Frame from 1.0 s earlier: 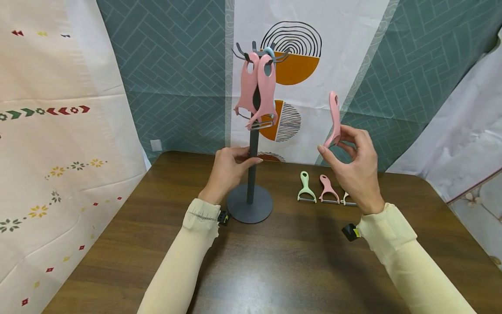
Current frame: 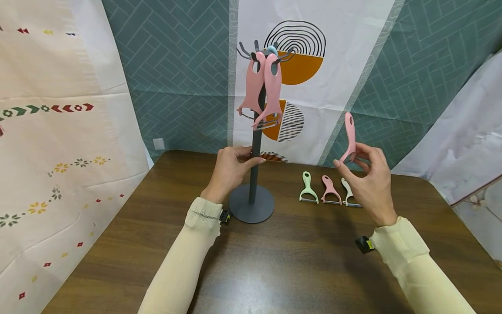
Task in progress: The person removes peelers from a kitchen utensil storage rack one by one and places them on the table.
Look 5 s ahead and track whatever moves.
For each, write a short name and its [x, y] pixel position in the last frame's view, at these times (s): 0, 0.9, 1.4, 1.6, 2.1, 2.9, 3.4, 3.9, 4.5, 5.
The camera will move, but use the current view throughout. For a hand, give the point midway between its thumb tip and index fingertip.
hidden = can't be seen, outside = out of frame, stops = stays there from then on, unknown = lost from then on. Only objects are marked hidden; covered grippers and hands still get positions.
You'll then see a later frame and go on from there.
pink peeler: [351, 140] [359, 149] [364, 152] [365, 152] [368, 155] [371, 162] [372, 164] [375, 167] [378, 171] [379, 176]
right hand: [341, 155] [349, 162] [353, 165] [355, 167] [359, 170] [363, 176] [363, 178] [367, 181] [371, 184] [373, 186]

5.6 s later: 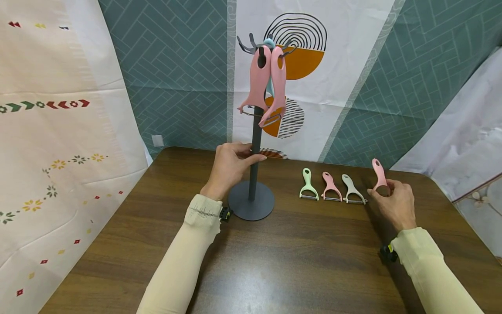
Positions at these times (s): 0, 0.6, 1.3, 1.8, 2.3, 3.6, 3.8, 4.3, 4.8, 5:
pink peeler: [380, 177] [381, 181] [379, 184] stops
right hand: [376, 187] [377, 190] [377, 194] [378, 196] [378, 196] [377, 196] [376, 194] [372, 185] [367, 178] [364, 175]

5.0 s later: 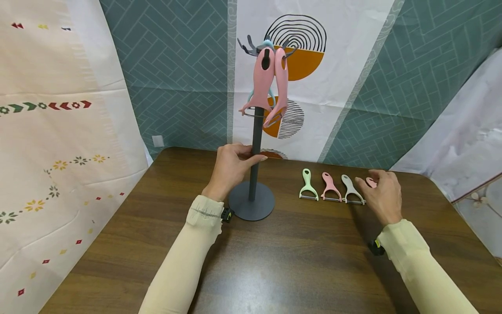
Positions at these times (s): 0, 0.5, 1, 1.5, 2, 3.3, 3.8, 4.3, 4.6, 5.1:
right hand: [363, 176] [356, 171] [351, 165] [346, 160] [341, 156] [329, 145] [324, 142] [320, 140] [317, 139] [314, 137]

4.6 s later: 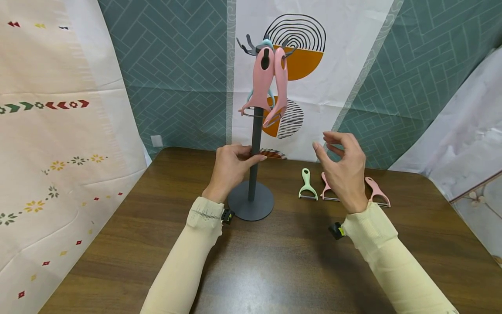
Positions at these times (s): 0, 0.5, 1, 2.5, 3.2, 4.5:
right hand: [317, 139] [313, 137] [308, 134] [295, 128] [287, 122] [269, 112]

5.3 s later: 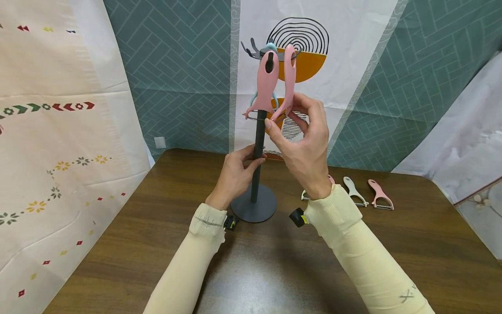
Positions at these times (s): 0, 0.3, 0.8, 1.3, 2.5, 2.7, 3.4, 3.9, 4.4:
pink peeler: [289, 85] [292, 84] [300, 90] [306, 109] [316, 146] [317, 151] [318, 169] [319, 181] [319, 190]
right hand: [275, 108] [279, 107] [284, 113] [292, 128] [303, 161] [305, 165] [307, 183] [309, 193] [309, 204]

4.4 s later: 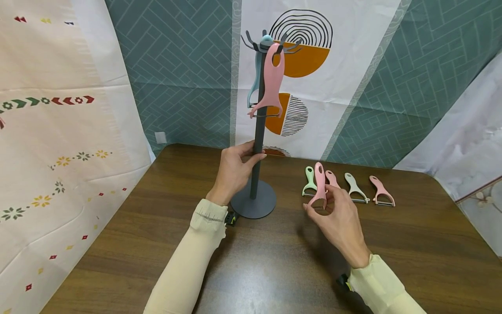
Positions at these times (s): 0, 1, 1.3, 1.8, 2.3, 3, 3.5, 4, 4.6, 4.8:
pink peeler: [321, 187] [319, 200] [318, 204] [316, 209] [315, 212] stops
right hand: [310, 200] [311, 212] [310, 216] [309, 222] [309, 226] [308, 230] [307, 231] [307, 232] [309, 212] [310, 203]

